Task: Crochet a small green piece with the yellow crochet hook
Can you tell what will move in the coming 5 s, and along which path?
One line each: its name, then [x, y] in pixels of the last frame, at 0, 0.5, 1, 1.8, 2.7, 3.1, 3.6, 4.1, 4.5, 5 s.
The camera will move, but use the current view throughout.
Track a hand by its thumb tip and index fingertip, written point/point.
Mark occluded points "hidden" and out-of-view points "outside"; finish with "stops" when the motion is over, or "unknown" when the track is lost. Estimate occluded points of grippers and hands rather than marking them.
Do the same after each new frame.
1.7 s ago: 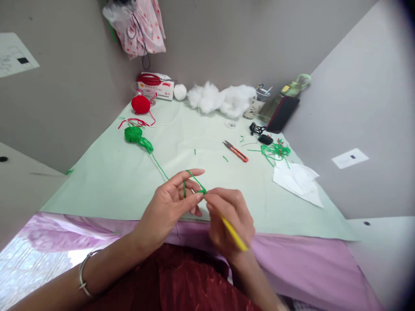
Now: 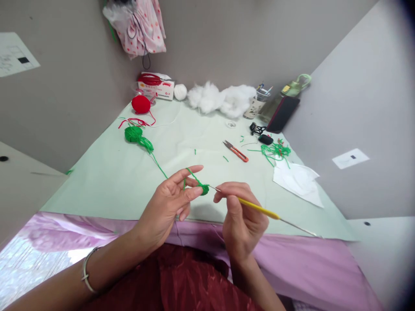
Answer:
yellow crochet hook: [258, 208] [253, 196] [220, 239] [256, 195] [215, 236] [247, 201] [247, 195] [253, 218] [262, 217] [258, 217]
left hand: [208, 187]/[204, 168] [214, 189]/[205, 168] [210, 191]/[204, 169] [208, 187]/[209, 175] [208, 191]/[206, 171] [213, 191]/[209, 172] [211, 189]/[212, 176] [204, 189]/[206, 176] [209, 192]/[208, 172] [204, 191]/[206, 175]
right hand: [231, 195]/[221, 194] [231, 191]/[221, 192] [211, 205]/[202, 198] [228, 190]/[219, 189] [209, 204]/[199, 196] [216, 192]/[207, 191] [224, 187]/[216, 188] [224, 203]/[214, 197] [231, 200]/[220, 197] [227, 203]/[217, 199]

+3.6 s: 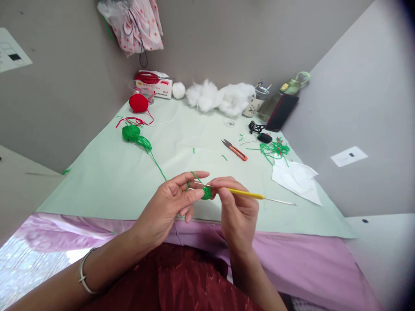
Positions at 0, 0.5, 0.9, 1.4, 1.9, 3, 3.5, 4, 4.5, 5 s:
yellow crochet hook: [245, 194] [251, 217] [261, 216] [257, 216] [255, 216] [219, 222] [243, 190] [244, 182] [244, 184] [255, 197]
left hand: [209, 188]/[210, 175] [202, 188]/[204, 175] [208, 191]/[207, 171] [202, 190]/[204, 174] [204, 192]/[202, 171] [204, 187]/[206, 175] [205, 189]/[209, 177] [209, 193]/[212, 177] [204, 187]/[209, 176] [205, 189]/[207, 177]
right hand: [223, 186]/[214, 187] [223, 202]/[212, 197] [230, 199]/[218, 196] [225, 202]/[216, 198] [222, 202]/[211, 200] [209, 194]/[202, 187] [219, 186]/[210, 187] [231, 182]/[220, 187] [229, 181]/[218, 186] [229, 190]/[217, 190]

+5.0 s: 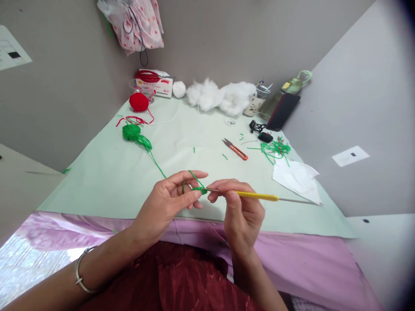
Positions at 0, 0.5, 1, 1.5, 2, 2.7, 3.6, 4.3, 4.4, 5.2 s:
yellow crochet hook: [255, 196] [255, 207] [249, 207] [246, 190] [249, 186] [252, 189] [255, 194] [257, 196] [257, 195] [256, 199]
left hand: [205, 189]/[207, 176] [203, 185]/[206, 171] [206, 185]/[209, 176] [203, 185]/[206, 176] [201, 185]/[207, 180] [205, 187]/[210, 176] [207, 188]/[206, 177] [207, 188]/[202, 190] stops
right hand: [229, 190]/[217, 190] [224, 195]/[212, 191] [221, 192]/[212, 188] [224, 185]/[217, 186] [232, 184]/[222, 190] [229, 186]/[219, 188] [231, 186]/[223, 186] [235, 190]/[225, 190] [235, 190]/[225, 190] [230, 191]/[220, 193]

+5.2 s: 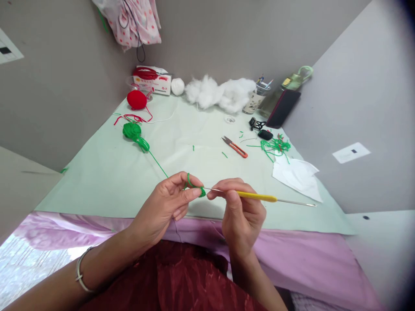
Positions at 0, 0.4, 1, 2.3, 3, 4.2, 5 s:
yellow crochet hook: [255, 197] [252, 200] [248, 196] [225, 222] [245, 183] [255, 194] [255, 204]
left hand: [205, 187]/[200, 189] [208, 189]/[202, 189] [208, 187]/[205, 167] [206, 184]/[207, 172] [200, 182]/[204, 173] [202, 186]/[201, 187] [206, 187]/[207, 171]
right hand: [229, 190]/[220, 191] [226, 192]/[215, 193] [222, 187]/[213, 188] [211, 194]/[203, 189] [227, 180]/[217, 182] [227, 187]/[216, 188] [229, 191]/[217, 191]

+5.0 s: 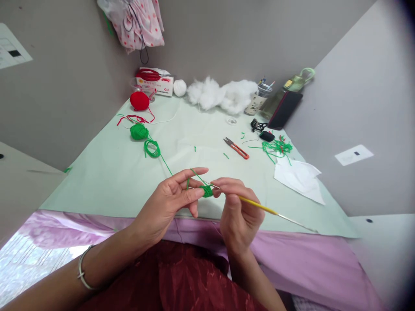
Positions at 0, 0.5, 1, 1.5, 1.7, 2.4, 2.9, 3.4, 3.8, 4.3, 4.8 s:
yellow crochet hook: [257, 205] [254, 211] [250, 190] [256, 193] [245, 193] [246, 214] [243, 198] [240, 193] [255, 192] [256, 193] [259, 192]
small green crochet piece: [207, 191] [202, 189] [204, 189] [200, 185] [204, 189] [201, 188] [203, 188] [204, 189] [202, 188] [200, 185] [200, 183]
right hand: [231, 191]/[219, 192] [222, 199]/[210, 195] [226, 187]/[215, 187] [226, 187]/[216, 186] [221, 185]/[212, 185] [215, 199]/[205, 193] [219, 189]/[209, 187] [222, 184]/[212, 184] [229, 189]/[216, 187] [228, 188]/[215, 187] [228, 186]/[217, 184]

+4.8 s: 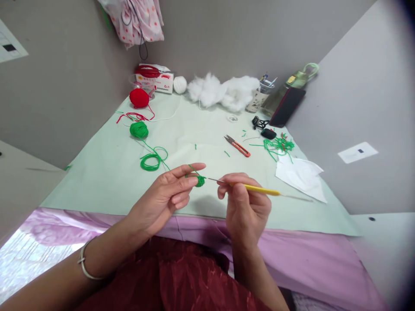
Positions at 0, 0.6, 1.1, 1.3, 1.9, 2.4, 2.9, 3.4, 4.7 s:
yellow crochet hook: [261, 190] [254, 192] [255, 194] [266, 195] [261, 196] [250, 189] [258, 198] [251, 181] [251, 183]
small green crochet piece: [200, 181] [202, 187] [203, 191] [200, 188] [202, 190] [206, 190] [202, 187] [205, 188] [202, 190]
left hand: [204, 181]/[207, 170] [204, 184]/[206, 172] [209, 186]/[209, 180] [205, 184]/[204, 182] [207, 185]/[203, 185] [207, 185]/[208, 170] [205, 185]/[204, 171] [206, 184]/[207, 171] [203, 184]/[204, 169]
right hand: [229, 184]/[218, 183] [230, 185]/[217, 184] [229, 183]/[218, 183] [238, 186]/[226, 185] [232, 187]/[220, 187] [226, 184]/[215, 185] [228, 191]/[216, 188] [238, 178]/[225, 182] [235, 182]/[222, 185]

